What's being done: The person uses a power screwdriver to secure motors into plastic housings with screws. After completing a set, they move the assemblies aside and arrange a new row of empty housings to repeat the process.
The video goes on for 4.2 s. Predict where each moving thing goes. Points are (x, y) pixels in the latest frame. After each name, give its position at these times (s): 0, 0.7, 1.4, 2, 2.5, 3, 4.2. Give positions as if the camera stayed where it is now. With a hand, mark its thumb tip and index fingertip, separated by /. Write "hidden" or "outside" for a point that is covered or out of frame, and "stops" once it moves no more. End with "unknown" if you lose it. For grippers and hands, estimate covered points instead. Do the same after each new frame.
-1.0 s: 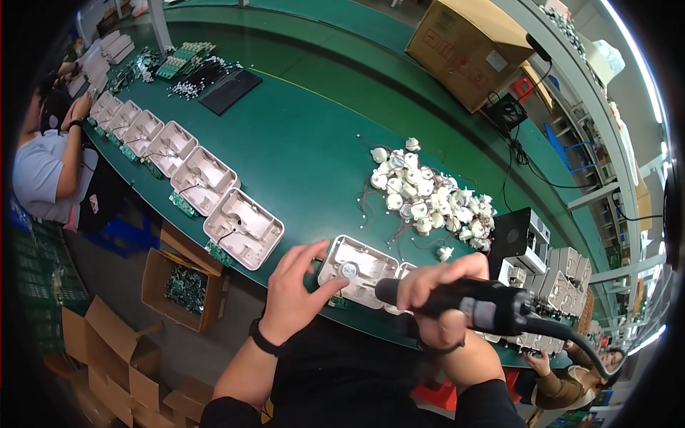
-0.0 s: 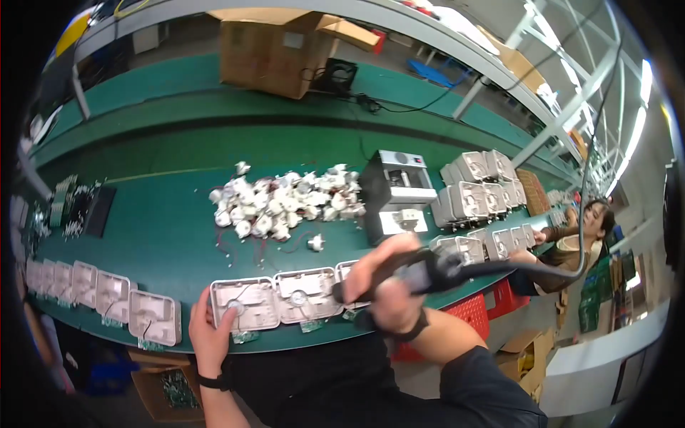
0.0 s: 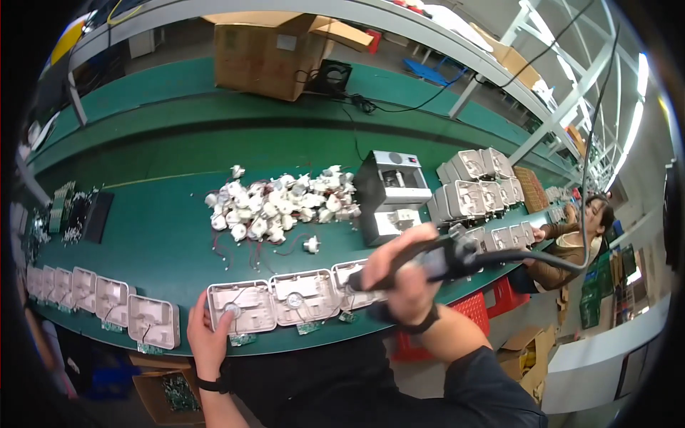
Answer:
black power screwdriver: (420, 266) (453, 226) (236, 278) (239, 276) (231, 273) (188, 264) (451, 205)
white plastic housing with motor: (241, 307) (247, 303) (240, 305) (239, 304) (236, 307) (249, 283) (251, 300)
left hand: (227, 316)/(206, 293) (238, 313)/(211, 289) (253, 310)/(220, 282) (255, 311)/(221, 283) (250, 309)/(223, 285) (237, 311)/(218, 295) (249, 327)/(217, 286)
right hand: (393, 273)/(396, 242) (448, 213)/(438, 202) (204, 301)/(211, 269) (205, 303)/(210, 269) (200, 296)/(204, 272) (174, 292)/(190, 270) (428, 170)/(430, 181)

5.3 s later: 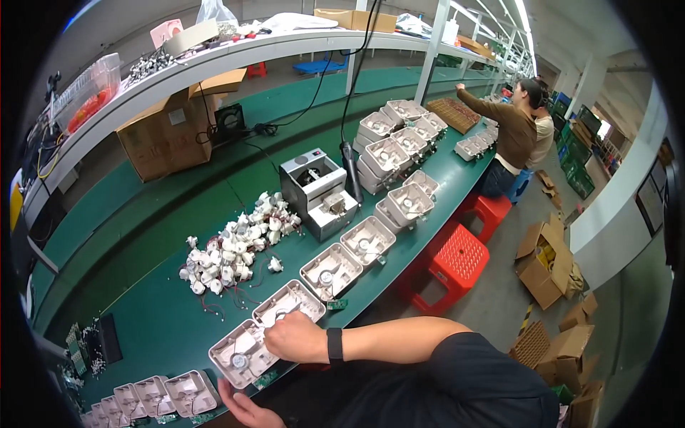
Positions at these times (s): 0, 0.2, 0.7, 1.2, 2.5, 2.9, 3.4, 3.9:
white plastic housing with motor: (244, 353) (256, 337) (315, 275) (309, 283) (307, 295) (310, 292) (311, 284) (331, 267)
white plastic housing with motor: (289, 306) (309, 281) (359, 235) (361, 238) (361, 238) (361, 238) (358, 238) (374, 228)
white plastic housing with motor: (410, 201) (410, 201) (410, 201) (403, 208) (430, 186) (423, 186) (424, 180) (424, 180)
left hand: (233, 394)/(220, 379) (237, 389)/(226, 369) (289, 299)/(286, 294) (291, 302)/(290, 303) (278, 312)/(286, 309) (281, 312)/(292, 309) (288, 302)/(296, 302) (309, 287)/(316, 286)
right hand: (276, 340)/(284, 341) (292, 320)/(304, 320) (343, 261)/(351, 261) (421, 191)/(427, 190) (438, 172)/(439, 173) (434, 169)/(435, 167) (389, 236)/(394, 236) (409, 225)/(412, 228)

